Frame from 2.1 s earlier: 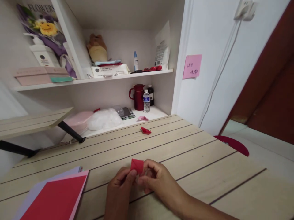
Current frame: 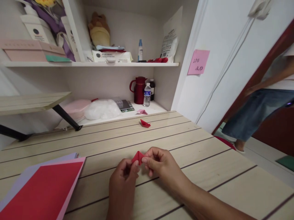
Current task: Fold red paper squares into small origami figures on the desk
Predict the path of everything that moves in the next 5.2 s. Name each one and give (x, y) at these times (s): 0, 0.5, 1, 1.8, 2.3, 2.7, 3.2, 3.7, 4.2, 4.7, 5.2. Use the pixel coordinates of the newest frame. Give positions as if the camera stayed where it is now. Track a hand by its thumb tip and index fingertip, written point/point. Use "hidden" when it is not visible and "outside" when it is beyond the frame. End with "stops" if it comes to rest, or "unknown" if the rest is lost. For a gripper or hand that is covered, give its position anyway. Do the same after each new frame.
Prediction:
small folded red origami paper: (138, 158) (137, 158) (143, 159) (141, 158) (140, 163) (140, 163) (138, 164) (139, 165) (138, 165) (134, 164) (136, 164)
left hand: (139, 161)/(139, 167) (137, 160)/(136, 163) (140, 164)/(141, 162) (139, 163)/(135, 153) (137, 163)/(140, 161) (136, 165)/(139, 165) (127, 159)/(129, 158) (137, 164)/(139, 164) (136, 167)/(138, 166) (132, 164)/(131, 165) (134, 165)/(135, 166)
right hand: (140, 157)/(146, 163) (141, 162)/(140, 151) (146, 162)/(143, 162) (145, 159)/(141, 162) (142, 164)/(141, 165) (143, 165)/(143, 167) (143, 163)/(144, 166) (143, 163)/(140, 165) (142, 164)/(140, 168) (141, 160)/(145, 163) (143, 164)/(137, 158)

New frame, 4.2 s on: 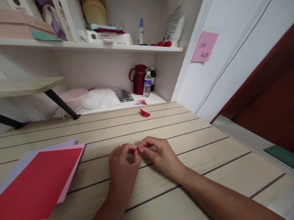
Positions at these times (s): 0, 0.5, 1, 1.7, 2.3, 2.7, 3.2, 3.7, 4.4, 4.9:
small folded red origami paper: (137, 150) (134, 150) (135, 149) (137, 151) (137, 149) (135, 148) (125, 143) (130, 146) (138, 142) (141, 141)
left hand: (135, 153)/(137, 152) (131, 149)/(131, 151) (133, 151)/(135, 151) (136, 152)/(138, 153) (135, 149)/(133, 150) (134, 146)/(132, 147) (123, 140)/(124, 144) (128, 141)/(130, 145) (131, 141)/(129, 138) (135, 143)/(138, 143)
right hand: (141, 149)/(139, 153) (141, 145)/(144, 149) (142, 149)/(136, 143) (143, 150)/(141, 152) (144, 148)/(141, 150) (142, 146)/(137, 141) (138, 150)/(135, 142) (136, 151)/(135, 153) (142, 142)/(143, 143) (143, 140)/(143, 142)

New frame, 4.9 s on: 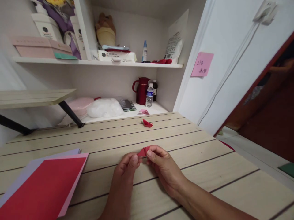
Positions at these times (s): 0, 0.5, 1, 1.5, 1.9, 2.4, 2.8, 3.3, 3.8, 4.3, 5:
small folded red origami paper: (144, 152) (139, 154) (137, 155) (141, 157) (142, 158) (142, 159) (142, 158) (140, 155) (145, 155) (147, 156) (146, 158)
left hand: (139, 154)/(141, 155) (136, 153)/(142, 155) (134, 154)/(138, 154) (137, 153)/(140, 156) (145, 159)/(142, 158) (141, 157)/(146, 156) (142, 156)/(145, 156) (138, 159)/(140, 156) (141, 161)/(143, 157) (143, 163)/(146, 157) (141, 159)/(142, 158)
right hand: (147, 152)/(147, 153) (142, 156)/(144, 158) (142, 160)/(145, 142) (144, 157)/(143, 159) (143, 161)/(145, 165) (142, 156)/(144, 163) (144, 154)/(145, 162) (148, 158)/(143, 148) (150, 160)/(145, 155) (151, 161)/(147, 160) (149, 161)/(147, 162)

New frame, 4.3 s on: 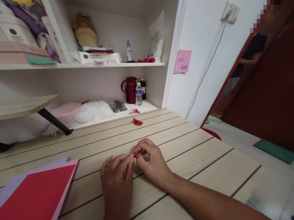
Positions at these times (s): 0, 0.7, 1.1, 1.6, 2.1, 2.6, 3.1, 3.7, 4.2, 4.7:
small folded red origami paper: (136, 154) (136, 155) (134, 157) (133, 160) (131, 157) (128, 160) (130, 160) (128, 159) (133, 161) (132, 161)
left hand: (133, 161)/(135, 155) (131, 158)/(132, 157) (130, 159)/(133, 157) (128, 160)/(130, 162) (130, 159)/(133, 156) (128, 160)/(132, 161) (128, 160)/(130, 159) (126, 161)/(128, 160) (130, 162)/(133, 164) (126, 161)/(127, 160)
right hand: (141, 158)/(136, 158) (139, 158)/(137, 159) (137, 159)/(136, 161) (137, 160)/(136, 163) (136, 158)/(135, 161) (135, 159)/(134, 164) (135, 159)/(133, 164) (132, 159)/(130, 158) (137, 160)/(135, 162) (139, 157)/(139, 159)

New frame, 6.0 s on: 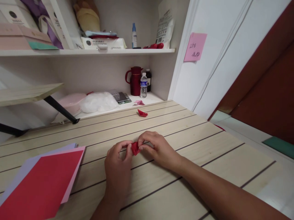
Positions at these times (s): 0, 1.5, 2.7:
right hand: (139, 147)/(140, 150) (145, 140)/(145, 142) (136, 148)/(143, 145)

